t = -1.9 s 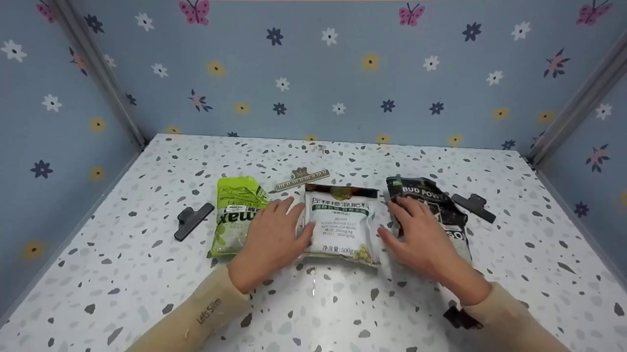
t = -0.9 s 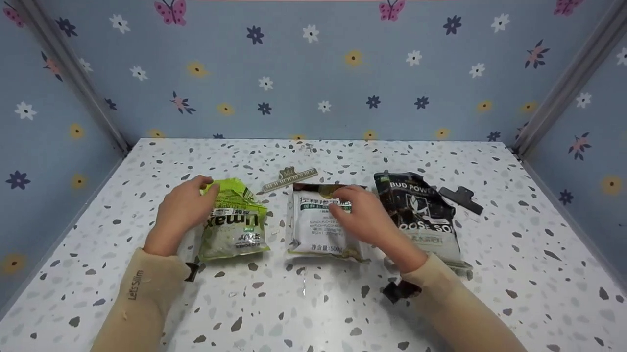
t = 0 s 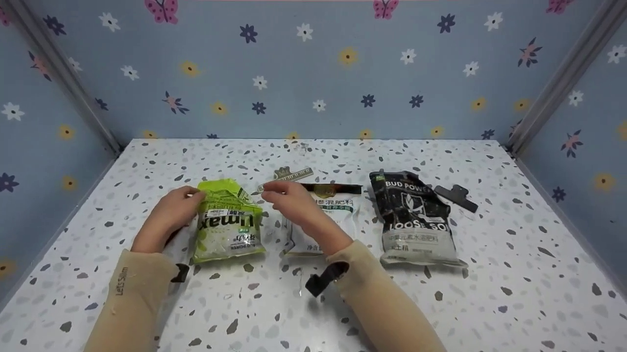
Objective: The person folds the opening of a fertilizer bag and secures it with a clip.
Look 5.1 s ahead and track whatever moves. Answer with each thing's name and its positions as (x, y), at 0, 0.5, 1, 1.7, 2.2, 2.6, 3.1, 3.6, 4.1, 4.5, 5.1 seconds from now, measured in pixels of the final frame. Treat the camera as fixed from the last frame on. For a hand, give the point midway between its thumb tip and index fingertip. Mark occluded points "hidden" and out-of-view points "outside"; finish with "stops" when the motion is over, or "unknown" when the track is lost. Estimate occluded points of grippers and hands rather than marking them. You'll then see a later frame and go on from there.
left hand: (197, 185) (196, 186) (191, 181) (188, 172) (186, 174) (187, 172) (185, 169) (183, 169) (173, 166) stops
right hand: (257, 186) (248, 194) (249, 194) (247, 195) (242, 203) (242, 205) (246, 207) (248, 204) (247, 199) stops

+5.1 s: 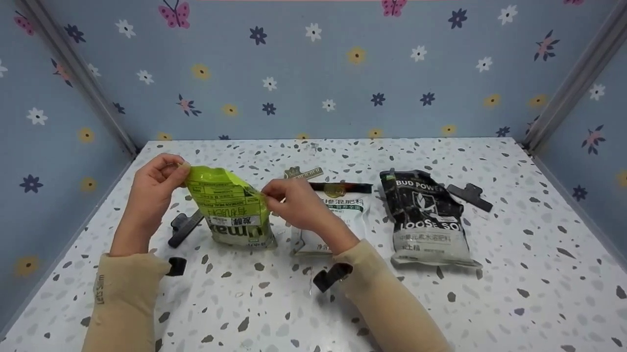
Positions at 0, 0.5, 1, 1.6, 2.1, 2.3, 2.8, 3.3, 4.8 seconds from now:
left hand: (184, 163) (202, 157) (238, 161) (234, 165) (233, 163) (232, 161) (231, 160) (230, 161) (183, 145)
right hand: (256, 195) (255, 196) (256, 192) (256, 192) (236, 181) (235, 179) (238, 182) (247, 193) (254, 201)

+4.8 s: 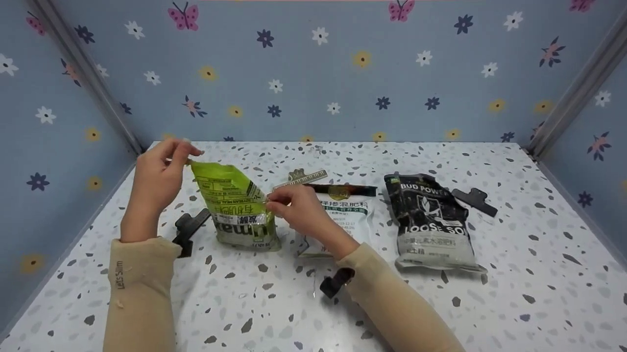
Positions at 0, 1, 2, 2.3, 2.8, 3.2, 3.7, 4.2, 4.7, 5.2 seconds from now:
black bag clip: (191, 227) (191, 227) (181, 194) (181, 171) (196, 150) (218, 148) (237, 161) (244, 175) (257, 188) (260, 192)
left hand: (190, 144) (178, 211) (173, 179) (169, 155) (183, 138) (210, 133) (236, 150) (246, 163) (258, 180) (259, 184)
right hand: (259, 202) (260, 201) (263, 195) (262, 196) (262, 196) (262, 196) (262, 196) (262, 195) (266, 194) (270, 194)

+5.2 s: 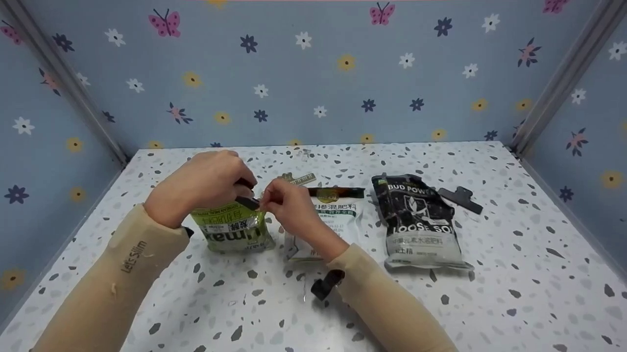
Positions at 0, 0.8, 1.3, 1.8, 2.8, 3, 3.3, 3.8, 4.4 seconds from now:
lime green fertilizer bag: (230, 215) (230, 214) (231, 212) (235, 207) (231, 227) (230, 228) (231, 228) (231, 229) (220, 227)
black bag clip: (245, 198) (236, 189) (238, 187) (247, 182) (248, 198) (246, 199) (248, 201) (250, 202) (238, 197)
left hand: (245, 190) (216, 156) (185, 156) (205, 179) (207, 201) (206, 203) (207, 204) (207, 204) (206, 192)
right hand: (258, 199) (252, 198) (253, 196) (257, 195) (251, 216) (250, 219) (251, 215) (251, 221) (262, 202)

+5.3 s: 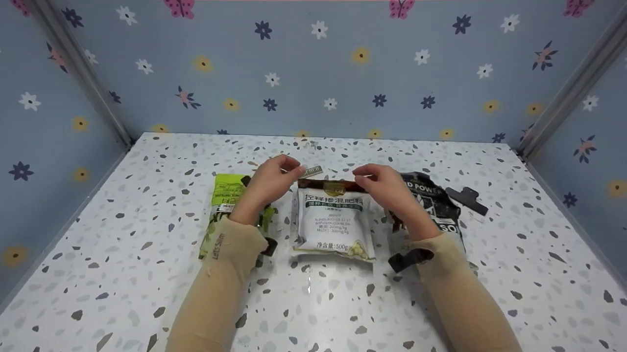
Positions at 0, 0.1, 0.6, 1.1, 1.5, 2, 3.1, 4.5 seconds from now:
white fertilizer bag with green and orange top: (334, 219) (334, 219) (334, 219) (332, 219) (332, 217) (332, 215) (334, 212) (338, 194)
left hand: (296, 163) (299, 164) (300, 171) (297, 182) (299, 177) (297, 171) (298, 159) (298, 145)
right hand: (346, 171) (351, 170) (357, 175) (358, 183) (361, 180) (361, 176) (366, 164) (378, 148)

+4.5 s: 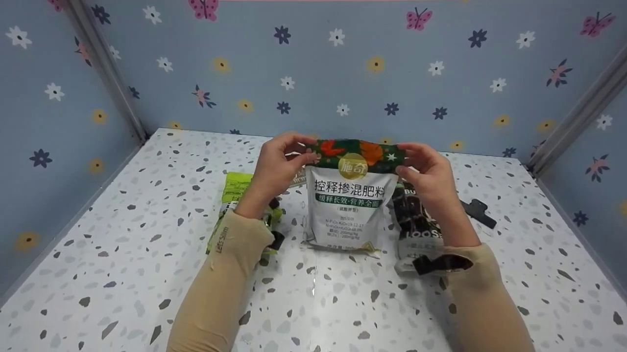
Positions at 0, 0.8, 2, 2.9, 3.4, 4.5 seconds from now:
left hand: (312, 146) (310, 147) (311, 154) (313, 157) (311, 158) (318, 160)
right hand: (390, 154) (390, 155) (394, 164) (394, 161) (360, 159) (321, 162)

